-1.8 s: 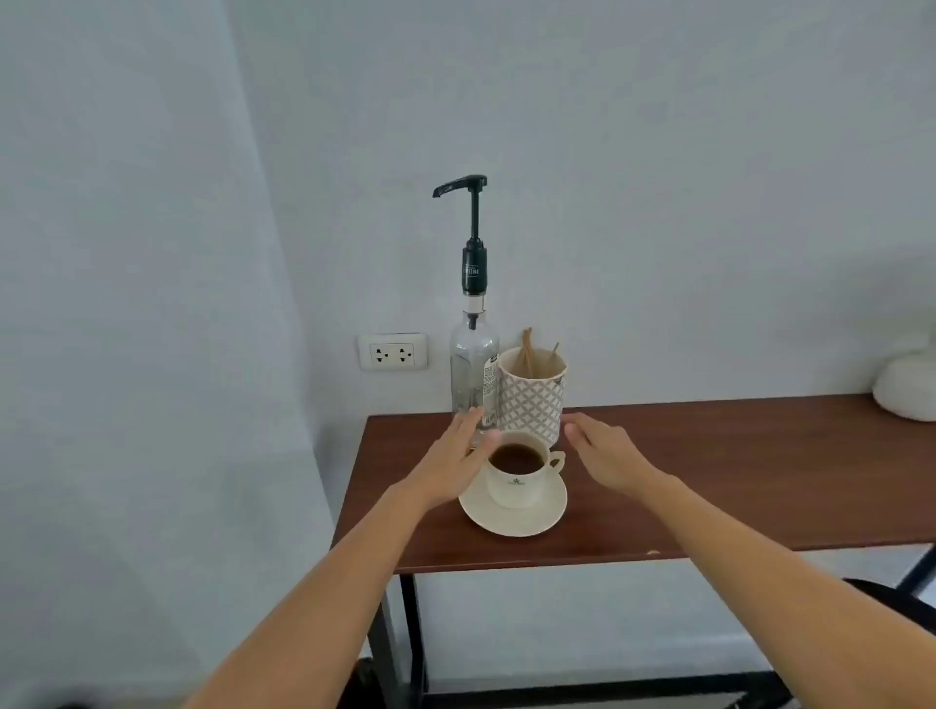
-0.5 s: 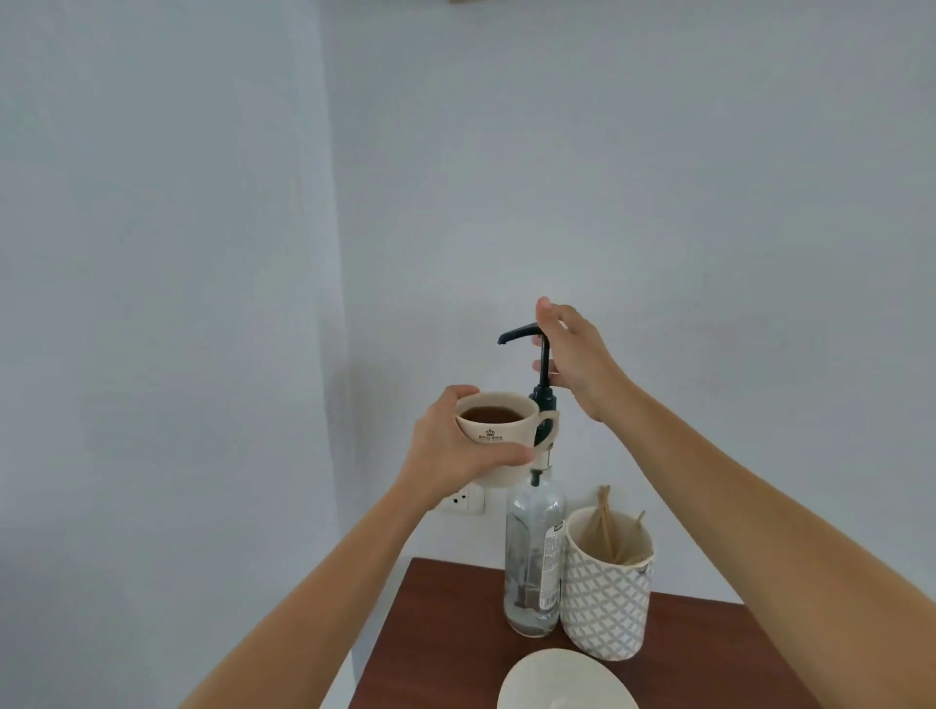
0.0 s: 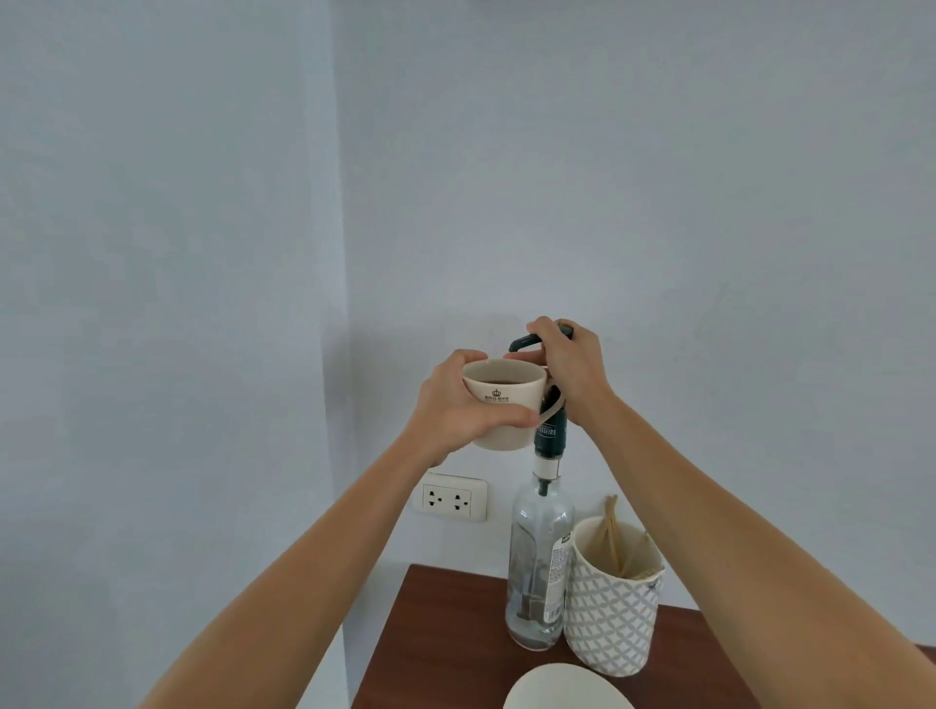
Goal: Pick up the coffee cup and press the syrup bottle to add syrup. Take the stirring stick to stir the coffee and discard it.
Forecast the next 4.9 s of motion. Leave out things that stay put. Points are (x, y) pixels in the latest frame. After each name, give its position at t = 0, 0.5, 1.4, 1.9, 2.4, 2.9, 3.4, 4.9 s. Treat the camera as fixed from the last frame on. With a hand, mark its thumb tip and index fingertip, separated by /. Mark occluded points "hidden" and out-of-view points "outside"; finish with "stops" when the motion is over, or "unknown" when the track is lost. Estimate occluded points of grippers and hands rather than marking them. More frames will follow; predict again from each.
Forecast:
white coffee cup: (505, 403) (503, 401) (504, 407) (507, 398) (504, 399) (504, 403) (504, 411) outside
left hand: (542, 417)/(493, 363) (539, 416)/(494, 360) (540, 423)/(495, 367) (545, 410)/(500, 357) (540, 413)/(496, 359) (538, 418)/(494, 362) (540, 426)/(494, 370) outside/(587, 663)
right hand: (529, 330)/(536, 343) (535, 334)/(535, 346) (537, 351)/(538, 361) (537, 328)/(529, 339) (538, 334)/(534, 349) (541, 346)/(541, 360) (538, 309)/(536, 344) (623, 683)/(599, 666)

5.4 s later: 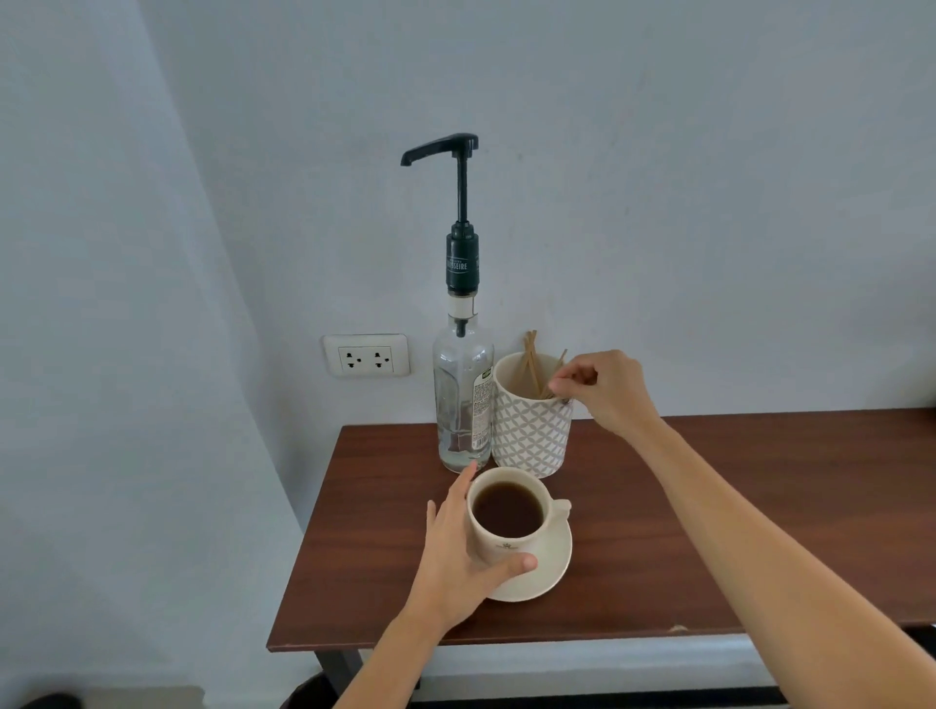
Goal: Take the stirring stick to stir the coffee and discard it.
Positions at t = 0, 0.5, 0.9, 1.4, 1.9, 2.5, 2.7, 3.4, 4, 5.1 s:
wooden stirring stick: (556, 371) (539, 367) (540, 344) (570, 340) (544, 477) (526, 475) (557, 466) (544, 461) (539, 479) (544, 471)
left hand: (543, 555)/(485, 458) (543, 557)/(486, 464) (544, 557)/(485, 465) (545, 558)/(487, 466) (545, 555)/(489, 463) (542, 554)/(503, 471) stops
right hand: (552, 386)/(554, 389) (551, 337)/(558, 336) (562, 317)/(570, 317) (625, 270)/(631, 296) (562, 454)/(573, 455) (548, 433)/(539, 459) (572, 423)/(566, 454) (565, 424)/(554, 453) (559, 433)/(547, 468) (565, 422)/(553, 458)

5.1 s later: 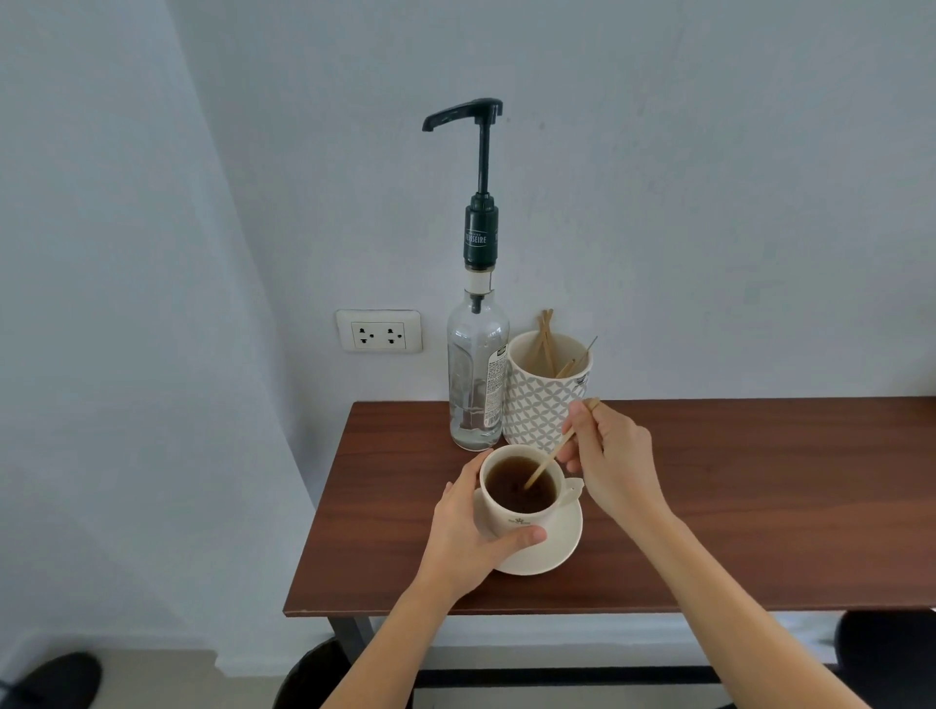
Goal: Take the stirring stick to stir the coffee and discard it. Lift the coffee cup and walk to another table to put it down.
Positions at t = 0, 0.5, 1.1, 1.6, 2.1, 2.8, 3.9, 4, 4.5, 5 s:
white coffee cup: (522, 493) (522, 493) (522, 493) (522, 491) (522, 491) (522, 491) (522, 491) (521, 496) (527, 547) (537, 612)
white saucer: (529, 532) (529, 532) (529, 532) (529, 532) (529, 532) (529, 532) (529, 532) (518, 518) (525, 572) (533, 625)
wooden stirring stick: (557, 449) (565, 443) (587, 420) (617, 372) (257, 485) hidden hidden hidden hidden hidden
left hand: (556, 530)/(513, 449) (555, 529)/(514, 449) (552, 530)/(510, 450) (508, 495)/(451, 427) (125, 480)/(81, 473) (183, 451)/(123, 452) (495, 533)/(461, 476) (494, 534)/(461, 478) (490, 584)/(467, 510) (494, 657)/(449, 566)
right hand: (579, 401)/(567, 436) (599, 396)/(582, 419) (633, 381)/(609, 401) (697, 328)/(654, 353) (310, 459)/(282, 477) (245, 579)/(264, 568) (568, 525)/(576, 505) (568, 531)/(574, 506) (562, 600)/(579, 549) (579, 660)/(588, 597)

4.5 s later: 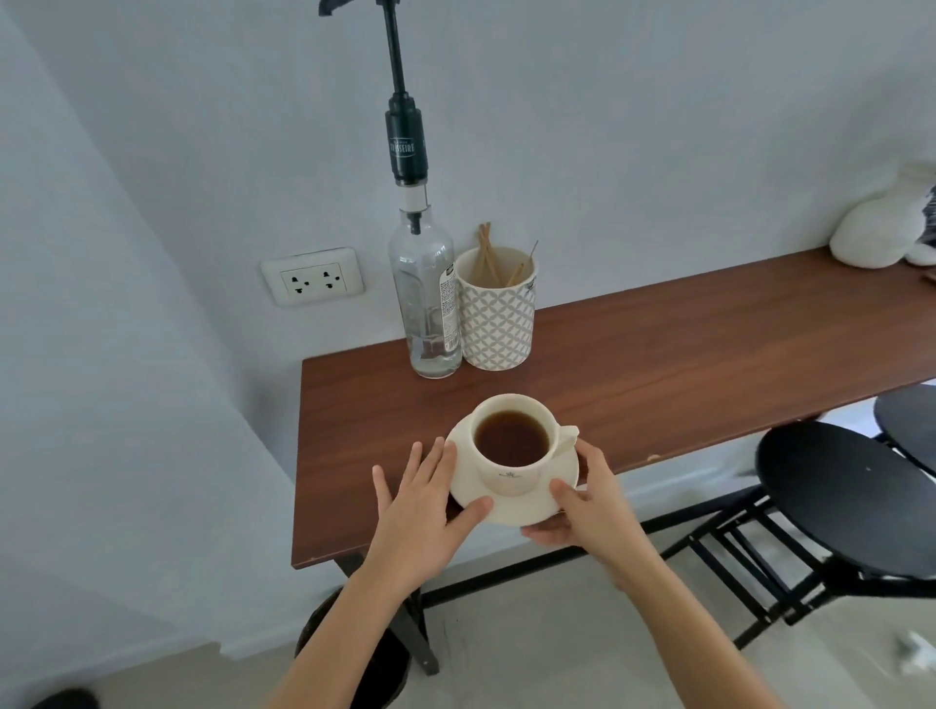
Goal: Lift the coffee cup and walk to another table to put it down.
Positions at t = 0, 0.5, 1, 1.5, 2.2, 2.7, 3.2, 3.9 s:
white coffee cup: (513, 444) (536, 493) outside hidden hidden hidden hidden hidden
white saucer: (512, 471) (530, 511) (441, 679) hidden hidden hidden hidden hidden
left hand: (485, 486)/(448, 430) (504, 543)/(445, 482) outside unknown
right hand: (550, 482)/(557, 437) (576, 524)/(573, 472) (505, 663)/(468, 592) unknown

